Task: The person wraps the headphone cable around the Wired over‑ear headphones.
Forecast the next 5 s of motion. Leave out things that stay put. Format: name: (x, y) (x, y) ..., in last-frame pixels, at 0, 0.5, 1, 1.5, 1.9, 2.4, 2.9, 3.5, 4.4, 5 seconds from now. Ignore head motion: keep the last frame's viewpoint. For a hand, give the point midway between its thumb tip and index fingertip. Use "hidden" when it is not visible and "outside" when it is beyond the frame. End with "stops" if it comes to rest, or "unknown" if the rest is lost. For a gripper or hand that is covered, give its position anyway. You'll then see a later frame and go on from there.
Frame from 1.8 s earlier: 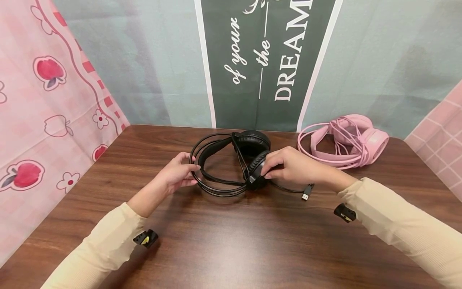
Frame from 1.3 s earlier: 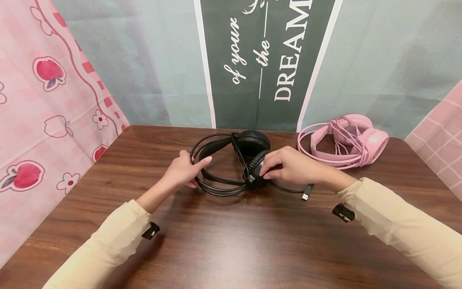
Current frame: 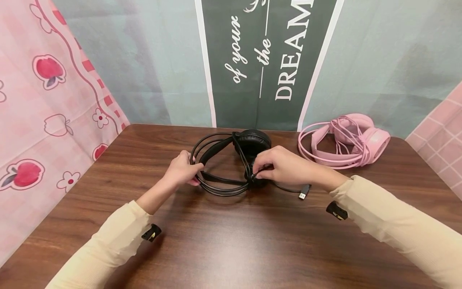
black wired over-ear headphones: (235, 162) (236, 162) (239, 163) (238, 163) (238, 163) (238, 164) (236, 166) (243, 175) (255, 183) (256, 185)
left hand: (202, 165) (202, 166) (202, 168) (202, 169) (201, 170) (201, 169) (200, 168) (204, 169) (216, 171) (218, 171)
right hand: (261, 177) (268, 160) (284, 142) (291, 129) (293, 127) (297, 123) (299, 126) (303, 116) (291, 123) (290, 142)

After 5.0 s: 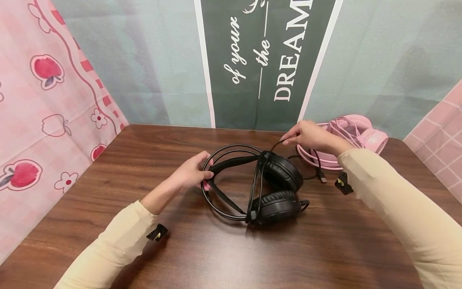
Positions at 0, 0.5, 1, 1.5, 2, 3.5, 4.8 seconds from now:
black wired over-ear headphones: (255, 185) (251, 185) (251, 183) (258, 190) (260, 184) (214, 130) (198, 118)
left hand: (217, 172) (212, 173) (211, 174) (218, 177) (216, 174) (172, 153) (159, 148)
right hand: (289, 142) (296, 148) (292, 140) (284, 140) (287, 144) (322, 149) (329, 156)

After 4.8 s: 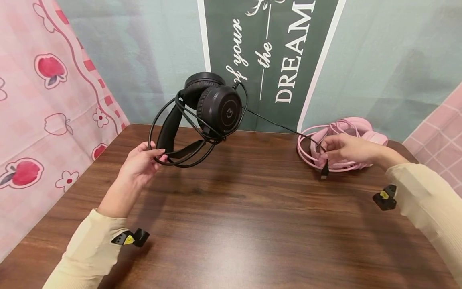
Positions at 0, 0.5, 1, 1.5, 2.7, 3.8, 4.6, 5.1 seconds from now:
black wired over-ear headphones: (201, 118) (197, 119) (204, 125) (212, 126) (239, 150) (249, 169) (249, 172) (249, 172)
left hand: (162, 148) (161, 149) (167, 151) (176, 150) (201, 160) (210, 171) stops
right hand: (329, 158) (326, 147) (311, 149) (294, 161) (279, 167) (282, 161) (276, 159) (274, 155)

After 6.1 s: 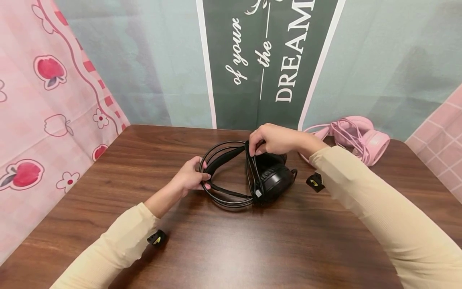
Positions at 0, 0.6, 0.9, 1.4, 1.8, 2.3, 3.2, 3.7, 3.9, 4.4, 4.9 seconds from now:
right hand: (261, 154) (266, 149) (271, 146) (286, 155) (313, 178) (332, 215) (322, 204) (294, 159) (281, 149) (259, 146) (259, 149)

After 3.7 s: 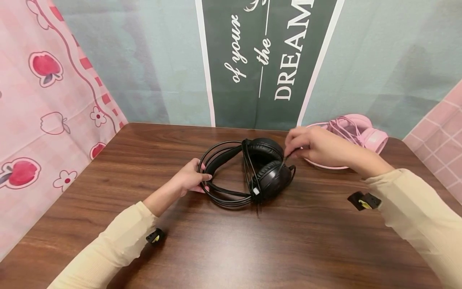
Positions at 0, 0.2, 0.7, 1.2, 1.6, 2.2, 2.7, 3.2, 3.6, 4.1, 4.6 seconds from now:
black wired over-ear headphones: (247, 173) (248, 172) (247, 173) (247, 173) (247, 173) (247, 169) (247, 163) (247, 157) (249, 150) (249, 142) hidden
left hand: (211, 174) (211, 174) (211, 175) (211, 174) (210, 173) (210, 169) (212, 164) (215, 156) (217, 146) (220, 146) unknown
right hand: (294, 157) (280, 148) (258, 144) (258, 148) (264, 149) (291, 163) (296, 166) (294, 162) (292, 153) (290, 145) unknown

